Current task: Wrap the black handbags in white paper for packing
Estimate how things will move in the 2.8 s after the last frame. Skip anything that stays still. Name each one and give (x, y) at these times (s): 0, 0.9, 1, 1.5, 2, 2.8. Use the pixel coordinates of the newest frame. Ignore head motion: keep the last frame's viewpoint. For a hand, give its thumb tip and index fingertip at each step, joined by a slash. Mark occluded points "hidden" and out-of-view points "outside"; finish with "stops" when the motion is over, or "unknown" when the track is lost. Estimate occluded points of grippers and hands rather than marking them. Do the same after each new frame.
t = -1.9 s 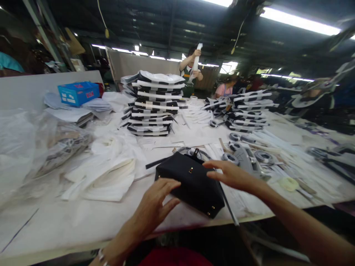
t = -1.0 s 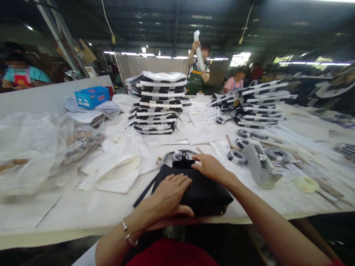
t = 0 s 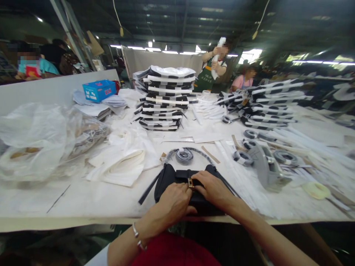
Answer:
black handbag: (190, 189) (193, 188) (193, 188) (193, 187) (189, 184) (182, 182)
left hand: (195, 213)/(192, 195) (161, 164)/(166, 157) (165, 160)/(168, 159) (178, 177)/(181, 169) (175, 196)/(185, 186) (177, 192)/(190, 182)
right hand: (198, 186)/(191, 182) (204, 209)/(200, 193) (204, 208)/(202, 191) (197, 205)/(193, 186) (195, 198)/(187, 190) (194, 193)/(190, 181)

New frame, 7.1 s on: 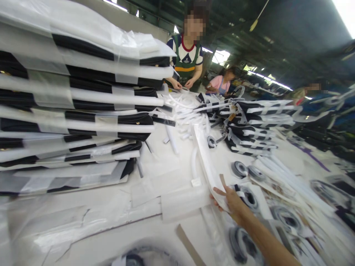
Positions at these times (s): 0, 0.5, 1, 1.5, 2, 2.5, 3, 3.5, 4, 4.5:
long translucent white paper strip: (207, 163) (213, 178) (252, 241) outside hidden outside hidden outside outside hidden
right hand: (214, 188)/(215, 190) (224, 196)/(224, 207) (268, 244)/(264, 246) unknown

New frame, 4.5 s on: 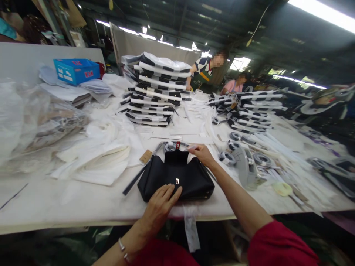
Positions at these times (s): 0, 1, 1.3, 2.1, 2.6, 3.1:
long translucent white paper strip: (190, 218) (189, 198) (190, 199) (204, 145) (208, 129) hidden
right hand: (187, 151)/(188, 151) (192, 200)/(184, 197) (194, 202)/(184, 198) unknown

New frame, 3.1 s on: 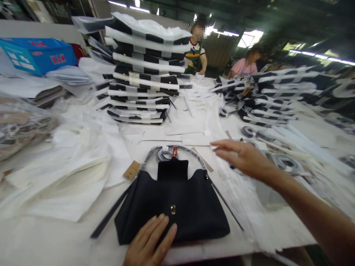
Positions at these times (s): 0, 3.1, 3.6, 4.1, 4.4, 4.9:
black handbag: (172, 207) hidden hidden (175, 206) (176, 203) (131, 219)
white wrapping sheet: hidden outside outside outside hidden (175, 228)
right hand: (218, 152)/(212, 146) outside outside outside outside (190, 162)/(186, 155)

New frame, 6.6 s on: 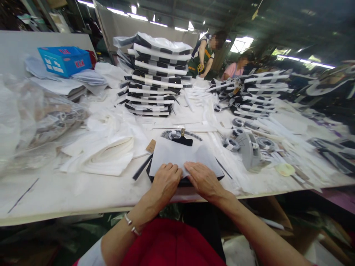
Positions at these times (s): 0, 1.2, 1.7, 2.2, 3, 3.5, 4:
white wrapping sheet: (183, 158) (182, 159) (183, 160) (184, 160) (183, 160) (182, 166) (184, 165)
left hand: (180, 175)/(180, 177) (180, 179)/(185, 175) (180, 180)/(184, 178) (184, 181)/(184, 169) (185, 179)/(185, 164) (186, 181)/(185, 163) (184, 174)/(183, 169)
right hand: (190, 175)/(183, 166) (186, 174)/(187, 175) (185, 173)/(185, 175) (188, 174)/(185, 171) (192, 175)/(187, 174) (180, 149)/(179, 150) (180, 151)/(182, 153)

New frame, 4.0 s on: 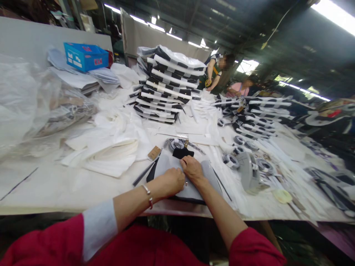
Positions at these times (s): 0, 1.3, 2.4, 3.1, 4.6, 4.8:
white wrapping sheet: (184, 176) (183, 181) (185, 183) (187, 183) (182, 181) (182, 181)
left hand: (184, 186)/(183, 179) (184, 167)/(175, 163) (169, 160)/(174, 158) (169, 160)/(175, 158) (186, 204)/(189, 190) (188, 204)/(189, 190)
right hand: (182, 160)/(183, 163) (187, 155)/(191, 145) (191, 181)/(186, 179) (187, 185)/(183, 183) stops

